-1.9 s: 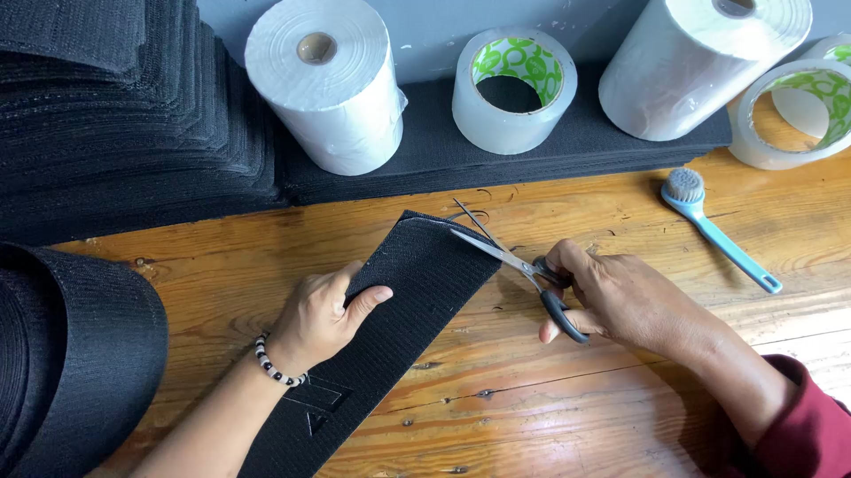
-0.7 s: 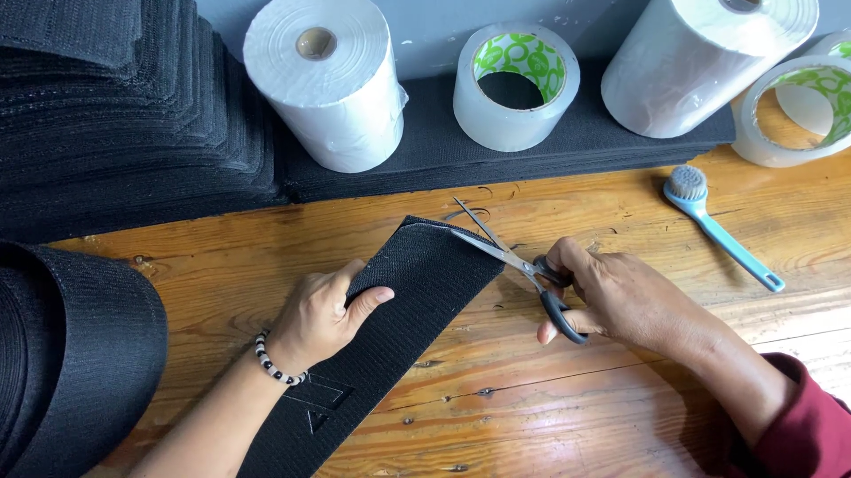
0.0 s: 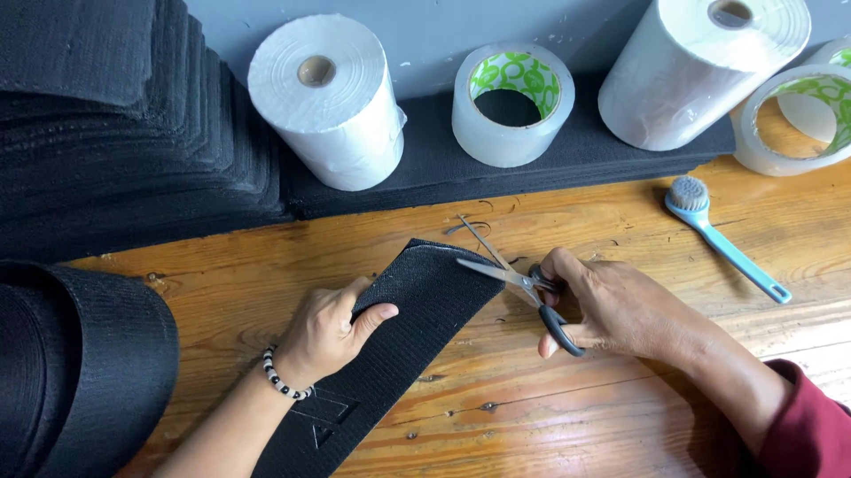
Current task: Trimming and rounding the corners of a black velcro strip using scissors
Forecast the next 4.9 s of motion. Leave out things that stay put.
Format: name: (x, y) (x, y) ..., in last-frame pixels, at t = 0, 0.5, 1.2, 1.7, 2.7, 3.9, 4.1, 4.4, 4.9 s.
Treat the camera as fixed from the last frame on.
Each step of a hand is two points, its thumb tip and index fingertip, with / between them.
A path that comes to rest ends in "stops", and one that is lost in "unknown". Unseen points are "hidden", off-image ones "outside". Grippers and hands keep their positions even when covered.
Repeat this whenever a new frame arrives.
black velcro strip with logo: (379, 352) (379, 354) (380, 349) (382, 355) (378, 355) (370, 375) stops
black-handled scissors: (527, 283) (530, 284) (526, 285) (525, 288) (529, 292) (551, 294) stops
left hand: (392, 311)/(375, 295) (393, 309)/(374, 293) (389, 310)/(370, 290) (391, 311)/(374, 295) (394, 309)/(376, 295) (399, 304)/(397, 281) (397, 304)/(395, 281) (399, 305)/(393, 283) (402, 309)/(400, 281)
right hand: (533, 357)/(550, 285) (540, 358)/(557, 287) (535, 359)/(555, 292) (533, 356)/(553, 293) (531, 366)/(554, 309) (554, 337)/(569, 316) (558, 334)/(568, 315) (573, 330)/(570, 324) (563, 348)/(570, 321)

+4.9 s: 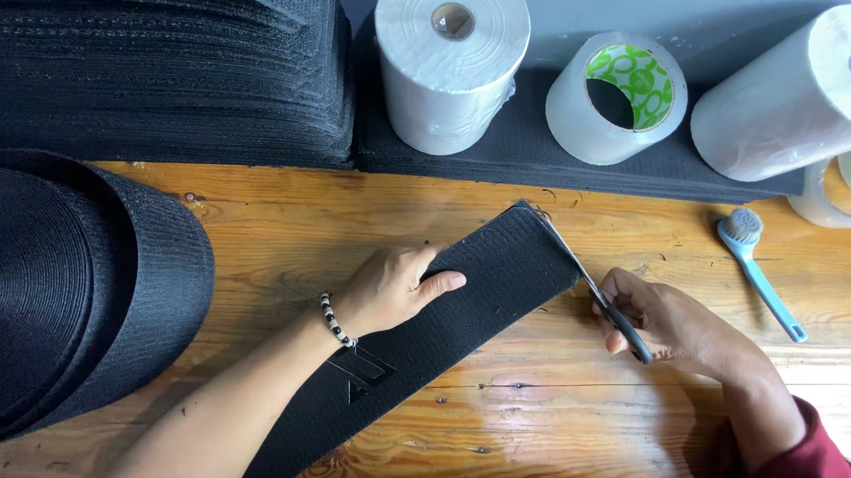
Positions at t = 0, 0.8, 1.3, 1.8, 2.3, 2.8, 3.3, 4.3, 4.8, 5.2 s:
left hand: (459, 280)/(456, 252) (460, 281)/(456, 253) (453, 271)/(436, 271) (455, 272)/(481, 267) (456, 273)/(482, 268) (456, 273)/(482, 268) (466, 286)/(494, 279) stops
right hand: (596, 344)/(607, 320) (612, 340)/(604, 319) (596, 335)/(606, 317) (606, 327)/(607, 318) (609, 327)/(609, 321) (613, 333)/(605, 319) (618, 349)/(599, 324) (618, 342)/(609, 333) (611, 347)/(601, 328) (616, 340)/(605, 328)

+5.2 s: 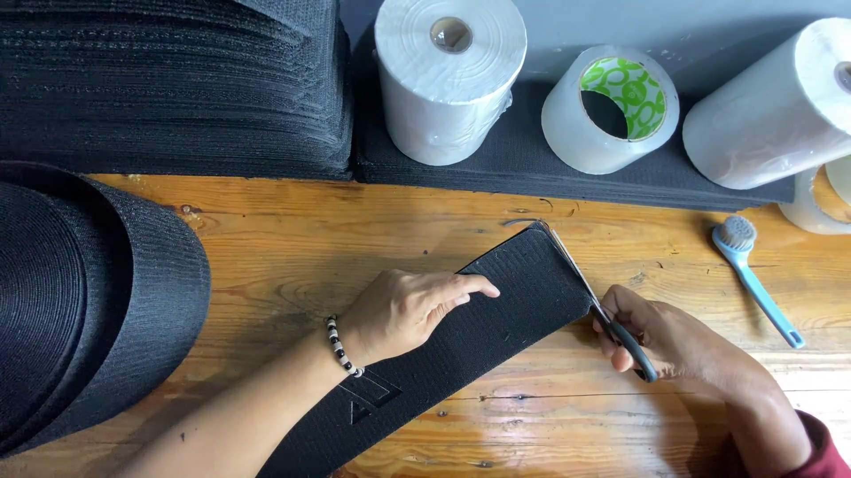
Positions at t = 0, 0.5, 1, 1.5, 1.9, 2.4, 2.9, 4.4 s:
black-handled scissors: (598, 308) (620, 289) (611, 319) (608, 315) (610, 318) (609, 318) (608, 317) (602, 309)
right hand: (616, 350)/(604, 338) (621, 330)/(619, 322) (624, 362)/(613, 348) (628, 356)/(610, 349) (631, 362)/(617, 344) (623, 360)/(618, 347) (623, 358)/(621, 342) (619, 346)/(620, 346)

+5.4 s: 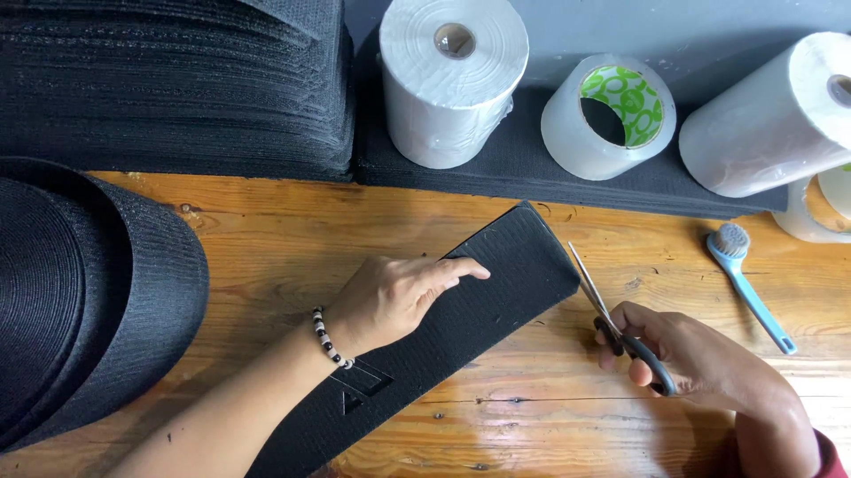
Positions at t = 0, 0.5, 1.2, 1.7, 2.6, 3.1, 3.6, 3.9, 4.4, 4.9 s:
black-handled scissors: (609, 323) (635, 259) (621, 253) (596, 290) (593, 306) stops
left hand: (452, 278)/(483, 274) (448, 279)/(490, 275) (471, 303)/(493, 271) (464, 302)/(489, 275) stops
right hand: (628, 367)/(608, 348) (590, 304)/(595, 280) (562, 283)/(576, 262) (595, 346)/(591, 314) (620, 371)/(598, 340) (619, 364)/(600, 339) (627, 365)/(605, 341) (616, 363)/(605, 339) (624, 364)/(606, 342) (620, 355)/(612, 343)

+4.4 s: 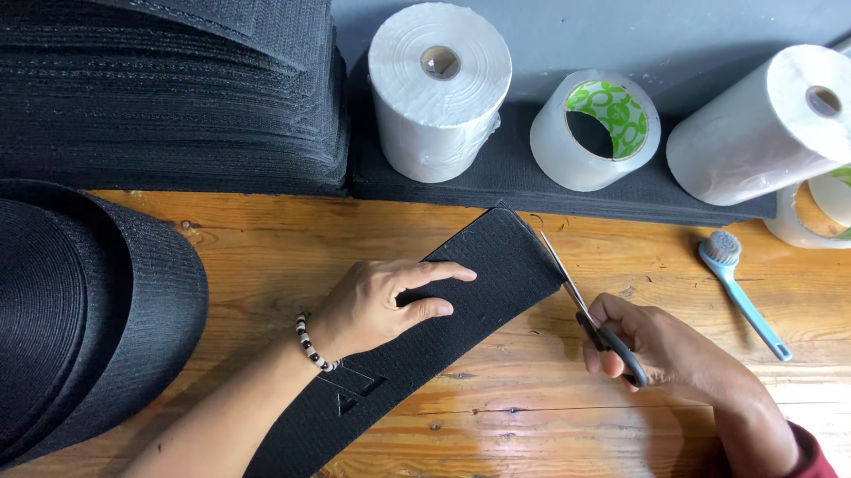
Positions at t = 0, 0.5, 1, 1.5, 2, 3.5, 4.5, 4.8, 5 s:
right hand: (619, 373)/(600, 351) (615, 364)/(606, 352) (614, 365)/(600, 345) (612, 362)/(609, 349) (610, 357)/(610, 349) (608, 364)/(602, 350) (598, 362)/(602, 349) (613, 363)/(608, 348) (614, 358)/(608, 348)

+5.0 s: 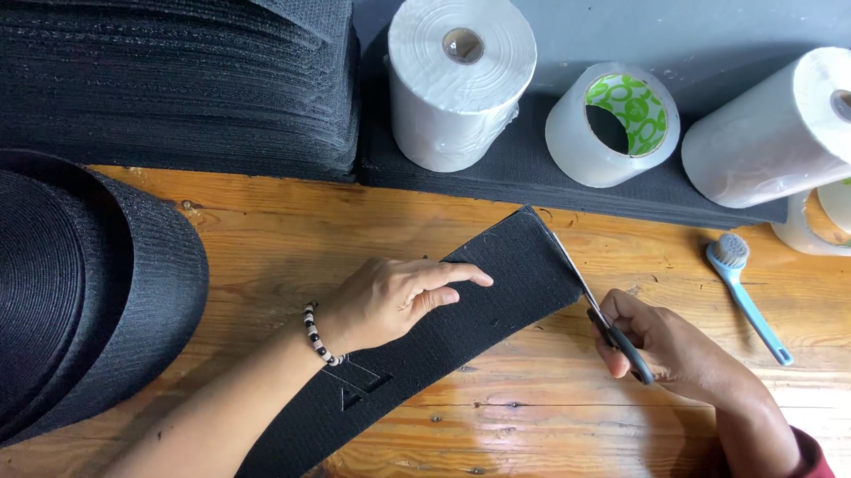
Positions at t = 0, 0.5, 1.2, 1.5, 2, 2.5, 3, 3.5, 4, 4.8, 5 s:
left hand: (458, 296)/(486, 282) (459, 300)/(485, 282) (459, 301)/(485, 285) (460, 302)/(486, 287) (462, 306)/(488, 291) (462, 305)/(489, 290) (462, 307)/(488, 292) (463, 308)/(489, 291) (466, 315)/(493, 298) stops
right hand: (619, 357)/(614, 347) (595, 357)/(605, 345) (612, 355)/(616, 351) (599, 358)/(598, 342) (608, 364)/(601, 344) (591, 359)/(607, 345) (601, 359)/(602, 342) (611, 355)/(608, 352) (615, 366)/(591, 346) (603, 363)/(598, 348) (602, 363)/(593, 345)

